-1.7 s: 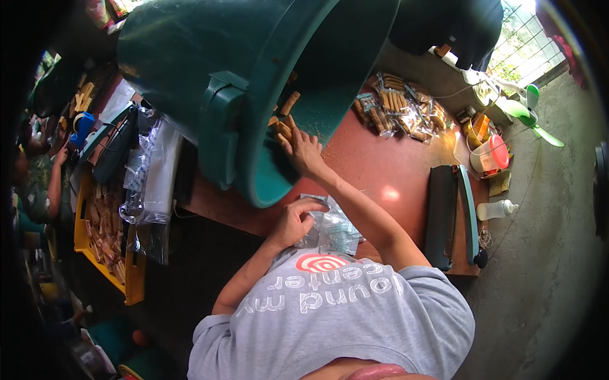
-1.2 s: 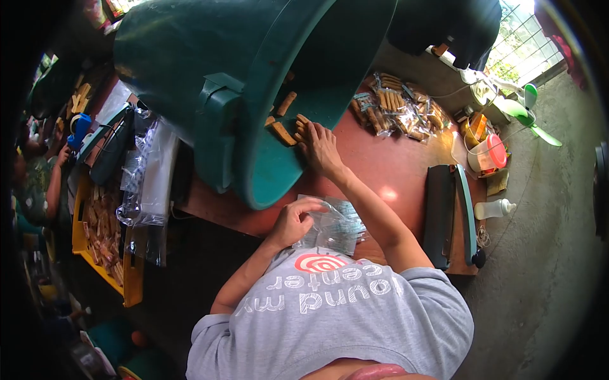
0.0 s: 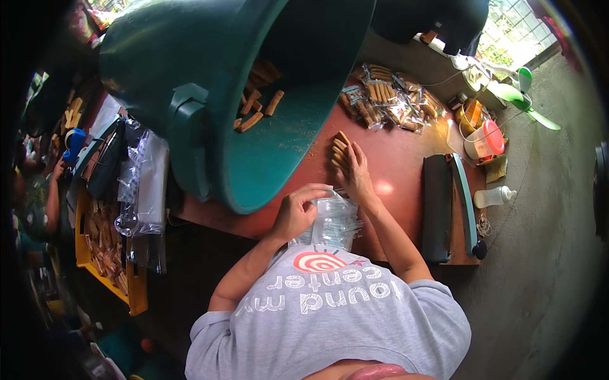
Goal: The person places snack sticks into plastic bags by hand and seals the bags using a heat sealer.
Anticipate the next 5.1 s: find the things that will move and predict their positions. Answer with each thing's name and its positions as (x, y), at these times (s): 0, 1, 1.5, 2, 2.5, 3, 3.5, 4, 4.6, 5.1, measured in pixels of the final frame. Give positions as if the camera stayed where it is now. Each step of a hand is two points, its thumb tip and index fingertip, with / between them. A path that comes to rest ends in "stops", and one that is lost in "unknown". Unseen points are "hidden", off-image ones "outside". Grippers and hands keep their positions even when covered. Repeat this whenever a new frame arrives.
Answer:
bunch of snack sticks: (340, 150) (374, 169) (373, 139) (361, 171) (373, 186) (403, 206) (432, 220) (439, 214) (437, 212) (435, 210)
clear plastic bag: (334, 213) (359, 152) (364, 141) (363, 166) (374, 183) (404, 206) (436, 219) (439, 214) (437, 212) (436, 209)
left hand: (310, 207)/(328, 195) (358, 171)/(368, 155) (362, 169)/(375, 150) (364, 168)/(369, 149) (372, 188)/(381, 182) (386, 171)/(415, 193) (437, 209)/(441, 209) (446, 200)/(446, 203) (436, 207)/(432, 207) (433, 207)/(432, 205)
right hand: (339, 170)/(352, 143) (366, 178)/(391, 143) (367, 162)/(385, 133) (379, 179)/(369, 167) (383, 172)/(384, 162) (420, 199)/(420, 176) (494, 222)/(511, 219) (470, 234)/(479, 226) (469, 234)/(477, 226) (488, 238)/(499, 231)

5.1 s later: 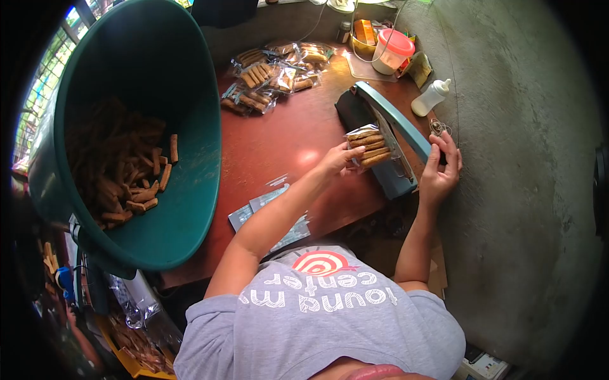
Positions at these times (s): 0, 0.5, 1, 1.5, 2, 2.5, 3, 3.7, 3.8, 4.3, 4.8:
bunch of snack sticks: (368, 147) (308, 183) hidden hidden hidden hidden hidden hidden hidden hidden hidden
clear plastic bag: (369, 146) (308, 180) hidden hidden hidden hidden hidden hidden hidden hidden hidden
clear plastic bag: hidden hidden (279, 208) (251, 228) (264, 221) (257, 215) (263, 211) stops
bunch of snack sticks: hidden hidden hidden hidden hidden hidden (214, 130) (231, 130) (232, 128) (248, 128) (233, 133)
heap of loose snack sticks: hidden hidden (136, 197) (136, 197) (134, 188) (158, 169) (194, 167) (188, 178) stops
left hand: (363, 147)/(363, 144) (284, 174)/(281, 165) (270, 185)/(268, 186) (234, 197)/(248, 202) (248, 222)/(246, 215) (233, 221)/(238, 212) stops
right hand: (435, 146)/(442, 131) (310, 179)/(310, 170) (283, 168)/(280, 162) (263, 200)/(268, 208) (139, 213)/(126, 191) (150, 204)/(132, 203) (223, 144)/(211, 143) (232, 137)/(235, 121) (236, 134)/(236, 121) (256, 136)/(252, 120) (240, 139)/(235, 132)

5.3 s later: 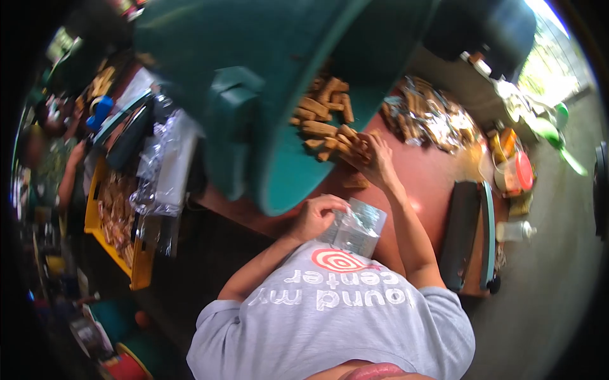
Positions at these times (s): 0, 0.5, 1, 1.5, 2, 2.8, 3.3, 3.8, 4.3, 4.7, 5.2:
clear plastic bag: (358, 226) (348, 226) (349, 226) (351, 227) (356, 224) (358, 224) (362, 215) (359, 210) (377, 185) (379, 180) (368, 163)
bunch of snack sticks: (360, 145) (356, 150) (365, 146) (383, 145) (386, 146) (385, 155) (410, 162) (407, 161) (391, 194) (397, 187) (395, 183)
left hand: (331, 214)/(344, 210) (331, 214)/(343, 211) (331, 215)/(344, 212) (331, 215)/(344, 212) (331, 215)/(345, 212) (334, 212)/(350, 208) (346, 194)/(365, 188) (351, 187)/(368, 181) (374, 189)/(376, 175) (375, 188)/(383, 172) (382, 189)/(390, 170)
right hand: (349, 158)/(359, 139) (342, 157)/(351, 138) (362, 164)/(363, 143) (381, 160)/(387, 140) (382, 159)/(392, 138) (387, 162)/(387, 143) (411, 164)/(400, 150) (404, 166)/(397, 149) (392, 200)/(390, 166) (398, 190)/(400, 161) (395, 178)/(401, 155)

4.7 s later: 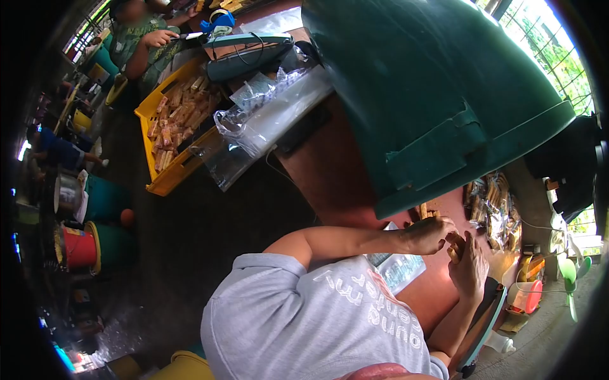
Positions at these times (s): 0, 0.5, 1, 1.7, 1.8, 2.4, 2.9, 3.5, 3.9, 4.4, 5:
clear plastic bag: (447, 237) (444, 220) (439, 218) (453, 230) (451, 231) (449, 228) (449, 225) (452, 228) (451, 234) (460, 235) (461, 250)
bunch of snack sticks: (455, 251) (453, 247) (452, 243) (458, 234) (455, 235) (457, 234) (457, 231) (455, 233) (452, 238) (461, 239) (462, 248)
left hand: (441, 242)/(453, 234) (446, 245)/(459, 235) (442, 243)/(456, 239) (449, 236)/(462, 225) (444, 232)/(460, 222) (447, 231)/(459, 223) (449, 224)/(461, 217) (449, 229)/(459, 222) (451, 237)/(466, 227) (453, 232)/(464, 224) (448, 244)/(465, 218)

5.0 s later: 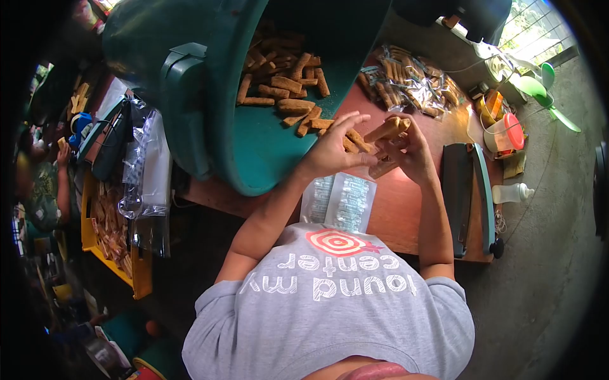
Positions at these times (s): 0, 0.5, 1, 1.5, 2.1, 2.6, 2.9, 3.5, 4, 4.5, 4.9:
clear plastic bag: (385, 149) (371, 156) (360, 155) (365, 163) (388, 186) (439, 204) (450, 206) (449, 203) (448, 203) (446, 199) (398, 200)
bunch of snack sticks: (385, 147) (371, 156) (360, 158) (365, 167) (388, 185) (432, 202) (448, 206) (449, 203) (448, 203) (445, 198) (398, 200)
left hand: (368, 154)/(365, 117) (375, 167)/(378, 155) (367, 162)/(371, 149) (371, 149)/(380, 147) (361, 139)/(404, 165) (448, 196)/(458, 195) (465, 193)/(467, 197) (464, 193)/(465, 193) (453, 197)/(451, 197) (443, 198)/(444, 195) (393, 203)/(395, 190)
right hand: (382, 143)/(388, 118) (371, 134)/(367, 125) (372, 142)/(375, 138) (379, 146)/(381, 141) (424, 170)/(412, 156) (489, 224)/(506, 216) (520, 223)/(524, 218) (484, 238)/(489, 228) (485, 238)/(487, 229) (501, 242)/(505, 234) (414, 202)/(418, 188)

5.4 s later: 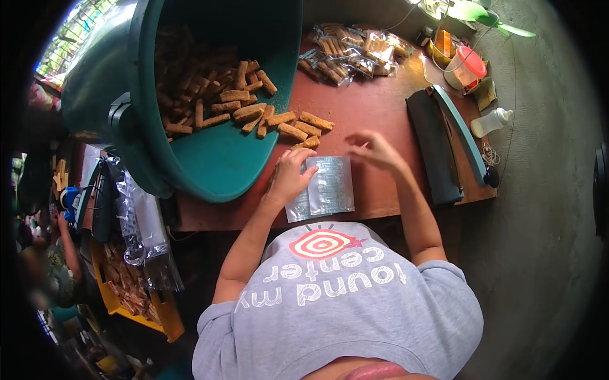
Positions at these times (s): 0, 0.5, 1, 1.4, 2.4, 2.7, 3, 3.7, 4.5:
clear plastic bag: (383, 122) (388, 81) stops
bunch of snack sticks: (383, 122) (388, 81) stops
clear plastic bag: (328, 184) (328, 185) (328, 175) (314, 181) (316, 185) (319, 183) (318, 183) (317, 192) (319, 192)
bunch of snack sticks: (312, 125) (312, 125) (312, 125) (312, 125) (311, 121) (311, 124) (309, 133) (297, 150) (290, 138)
left hand: (316, 169)/(314, 155) (317, 168)/(314, 160) (318, 153)/(316, 158) (302, 147)/(313, 156) (302, 171)/(306, 166) (294, 175)/(307, 168) (296, 175)/(305, 167) (296, 186)/(307, 179) (298, 189)/(308, 181)
right hand: (348, 152)/(347, 144) (336, 168)/(340, 163) (339, 139)/(335, 147) (331, 141)/(313, 150) (316, 127)/(318, 124) (318, 128)/(322, 122) (317, 134)/(324, 130) (306, 163)/(304, 143) (298, 156)/(297, 135)

